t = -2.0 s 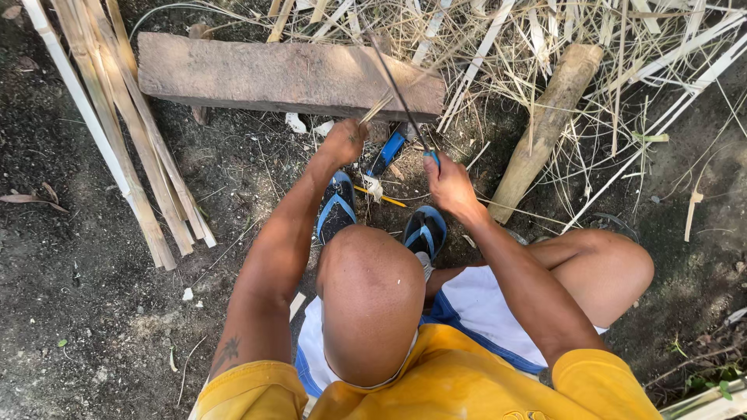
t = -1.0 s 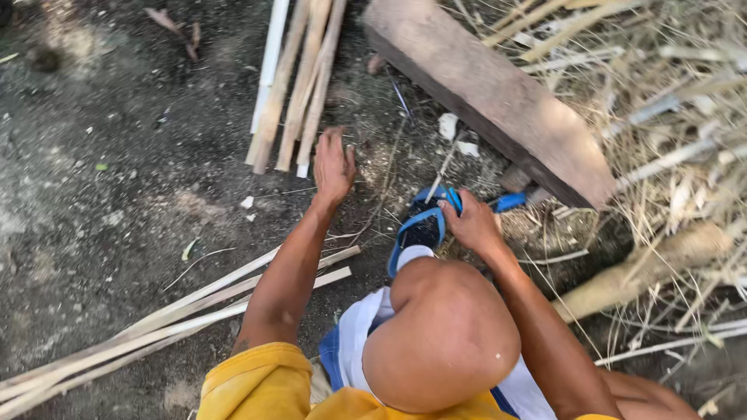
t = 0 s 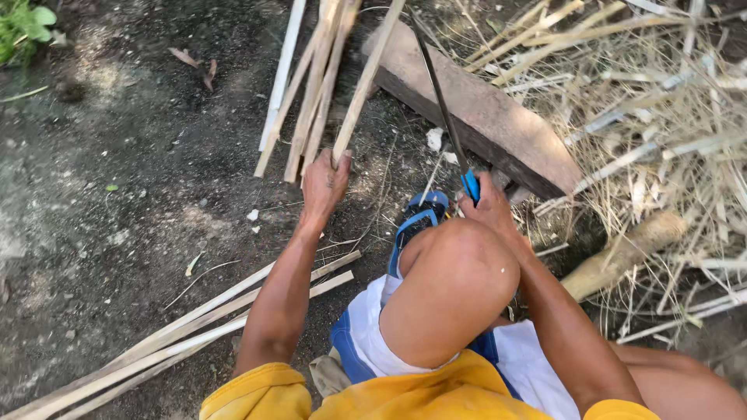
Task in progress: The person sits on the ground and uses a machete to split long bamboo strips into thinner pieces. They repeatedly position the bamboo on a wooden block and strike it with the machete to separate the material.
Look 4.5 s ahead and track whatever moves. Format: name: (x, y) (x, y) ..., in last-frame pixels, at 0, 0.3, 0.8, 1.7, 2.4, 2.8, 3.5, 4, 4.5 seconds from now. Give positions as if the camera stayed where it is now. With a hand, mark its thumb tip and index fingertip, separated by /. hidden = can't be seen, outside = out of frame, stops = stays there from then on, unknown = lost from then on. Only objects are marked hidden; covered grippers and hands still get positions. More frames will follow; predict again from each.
machete with blue handle: (445, 111) (510, 125) (538, 145) (467, 163) (535, 126) (538, 134) (546, 130) (542, 125) (551, 121)
long bamboo strip: (369, 72) (502, 119) (553, 142) (543, 138) (529, 148) (517, 162) (517, 167) (504, 162) (520, 158)
left hand: (346, 152)/(339, 163) (422, 158)/(421, 170) (461, 189)/(460, 186) (426, 200)/(419, 204) (431, 197)/(426, 214) (423, 198)/(418, 214) (419, 221)/(409, 237) (404, 211)/(397, 230) (425, 200)/(414, 217)
right hand: (459, 192)/(471, 174) (515, 203)/(528, 192) (541, 208)/(556, 202) (511, 205)/(525, 199) (551, 175)/(559, 184) (550, 171)/(559, 182) (557, 173)/(572, 182) (552, 179)/(567, 190) (565, 170)/(580, 173)

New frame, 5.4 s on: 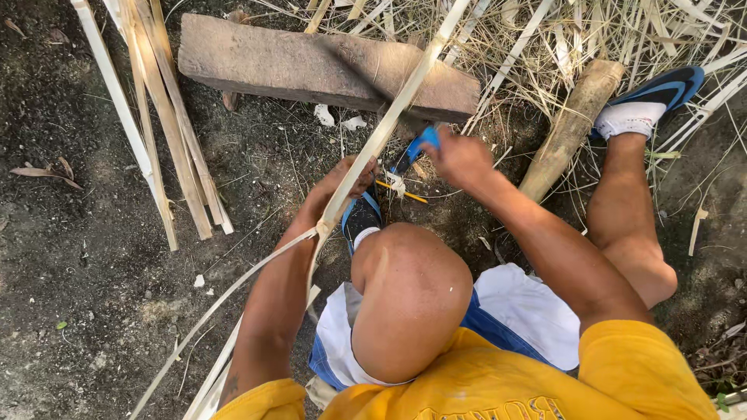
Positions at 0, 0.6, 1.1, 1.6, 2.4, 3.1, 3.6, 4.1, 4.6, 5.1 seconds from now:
machete with blue handle: (383, 97) (384, 98) (406, 71) (347, 131) (424, 51) (390, 62) (396, 69) (341, 161) (440, 36) (442, 51)
long bamboo strip: (376, 146) (360, 173) (336, 222) (367, 150) (353, 170) (351, 173) (352, 195) (359, 193) (346, 203) (385, 138)
left hand: (371, 164)/(373, 174) (348, 211)/(352, 204) (337, 193)/(344, 199) (355, 159)/(361, 167) (335, 164)/(335, 160) (340, 191)/(341, 209) (343, 210)/(343, 230) (354, 202)/(355, 217) (333, 223)/(334, 243) (360, 177)/(362, 179)
right hand: (424, 153)/(443, 146) (433, 124)/(454, 127) (445, 117)/(468, 112) (424, 130)/(440, 122) (468, 102)/(486, 101) (428, 111)/(453, 108) (441, 114)/(462, 109) (409, 186)/(420, 176) (472, 87)/(496, 89) (464, 107)/(473, 120)

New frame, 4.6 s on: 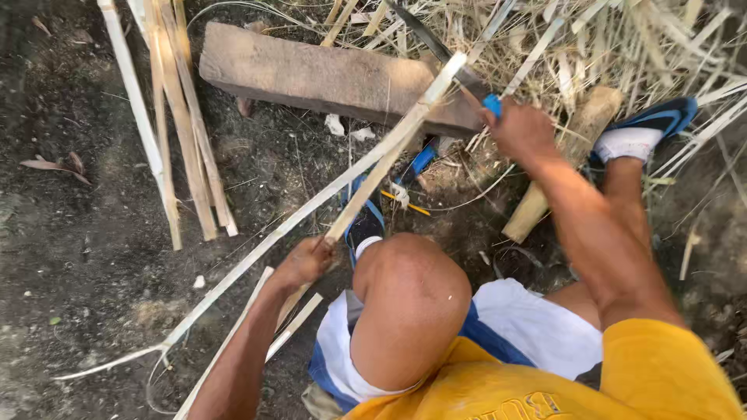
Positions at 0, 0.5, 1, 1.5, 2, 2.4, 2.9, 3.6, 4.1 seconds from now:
machete with blue handle: (449, 61) (451, 75) (443, 94) (474, 108) (446, 141) (443, 134) (439, 103) (425, 101) (446, 97)
long bamboo strip: (348, 216) (389, 154) (338, 190) (338, 190) (338, 190) (366, 106) (374, 144) (387, 134) (380, 145)
thin pale bamboo peeling: hidden (300, 212) (292, 192) (430, 98) (548, 48) (548, 48) (548, 48) hidden hidden
left hand: (335, 236)/(335, 256) (363, 192)/(366, 193) (284, 213)/(278, 209) (403, 139)/(397, 138) (433, 88)/(435, 86) (362, 150)/(357, 128) (351, 199)/(348, 194) (363, 174)/(358, 179) (343, 200)/(335, 208)
right hand: (478, 111)/(501, 114) (469, 129)/(478, 143) (455, 150)/(451, 169) (469, 173)/(464, 179) (457, 188)/(451, 208) (455, 181)/(458, 190) (461, 166)/(473, 168) (452, 166)/(462, 171) (463, 136)/(476, 146)

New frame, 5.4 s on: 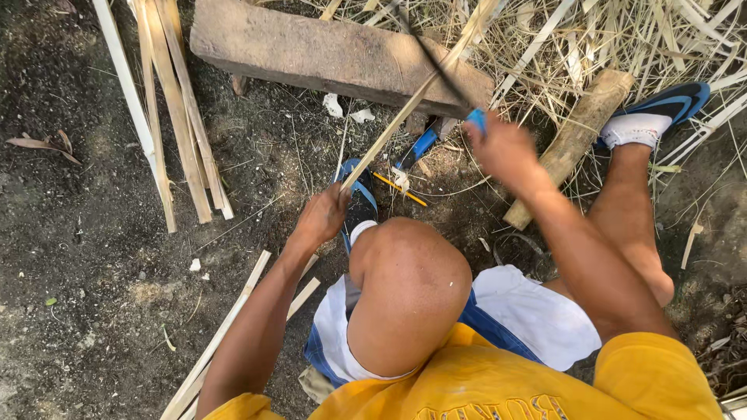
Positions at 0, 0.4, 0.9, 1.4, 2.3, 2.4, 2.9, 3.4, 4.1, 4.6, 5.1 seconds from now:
machete with blue handle: (440, 70) (363, 149) (534, 39) (356, 159) (496, 61) (403, 122) (447, 57) (433, 71) (423, 101) (443, 64) (438, 84)
long bamboo strip: (391, 128) (392, 119) (369, 153) (388, 113) (379, 135) (394, 125) (380, 144) (396, 122) (321, 202) (283, 234) (208, 258)
left hand: (345, 190)/(341, 200) (347, 186)/(344, 197) (316, 222)/(313, 230) (348, 186)/(338, 186) (332, 209)/(329, 205) (363, 184)/(359, 192) (337, 215)/(336, 224) (380, 157)/(382, 157) (328, 189)/(326, 193) (346, 194)/(337, 171) (323, 151)/(322, 138)
right hand: (471, 125)/(485, 129) (426, 180)/(446, 170) (533, 73)/(542, 100) (412, 193)/(431, 175) (513, 105)/(532, 111) (440, 163)/(456, 158) (479, 108)/(498, 112) (455, 124)/(474, 124) (455, 140)/(472, 136) (479, 122)/(499, 127) (463, 130)/(476, 146)

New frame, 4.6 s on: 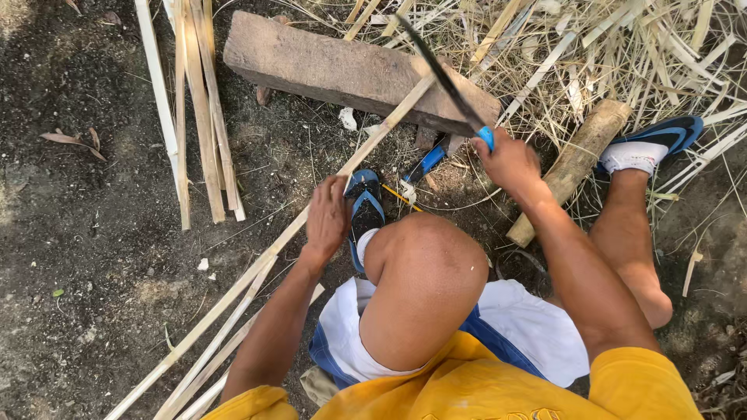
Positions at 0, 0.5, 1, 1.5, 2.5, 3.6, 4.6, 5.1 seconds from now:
machete with blue handle: (447, 84) (442, 101) (443, 98) (462, 94) (455, 88) (366, 164) (402, 130) (455, 76)
long bamboo strip: (286, 237) (209, 259) (246, 89) (389, 118) (380, 155) (389, 134) (390, 143) (405, 120)
left hand: (349, 201)/(342, 178) (329, 159)/(329, 147) (271, 109)/(282, 106) (373, 157)/(373, 161) (337, 210)/(335, 211) (343, 193)/(335, 203) (346, 204)/(346, 212) (402, 132)/(398, 142)
right hand: (479, 138)/(497, 145) (464, 145)/(475, 161) (458, 160)/(470, 173) (483, 161)/(492, 161) (475, 128)/(494, 136) (427, 185)/(446, 178) (446, 162)/(469, 160) (473, 128)/(487, 136)

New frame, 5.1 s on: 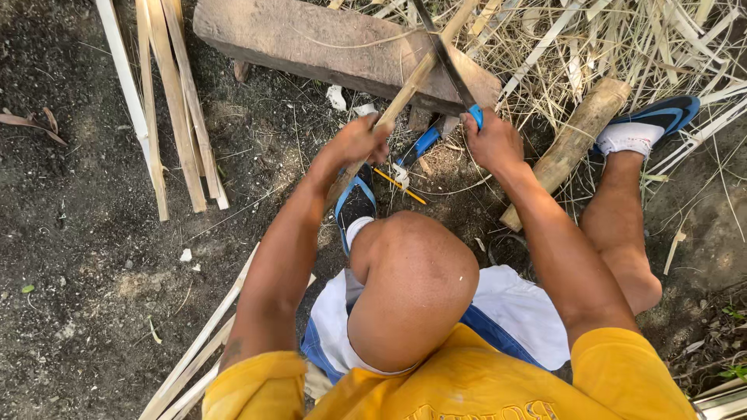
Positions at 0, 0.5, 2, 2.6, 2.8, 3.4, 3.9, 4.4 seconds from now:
machete with blue handle: (447, 61) (464, 62) (566, 42) (457, 67) (344, 177) (463, 70) (409, 101) (354, 167)
long bamboo strip: (394, 107) (371, 148) (333, 176) (364, 157) (367, 150) (406, 113) (373, 149) (395, 142)
left hand: (391, 120)/(387, 130) (327, 209)/(331, 199) (303, 218)/(293, 224) (326, 217)/(321, 223) (331, 192)/(328, 199) (390, 134)/(392, 104) (329, 197)/(321, 200) (361, 187)/(360, 196)
right hand: (465, 117)/(479, 124) (484, 106)/(501, 115) (541, 88)/(552, 104) (473, 114)/(492, 117) (412, 193)/(430, 182) (477, 125)/(491, 132) (463, 137)/(487, 132) (423, 187)/(442, 179)

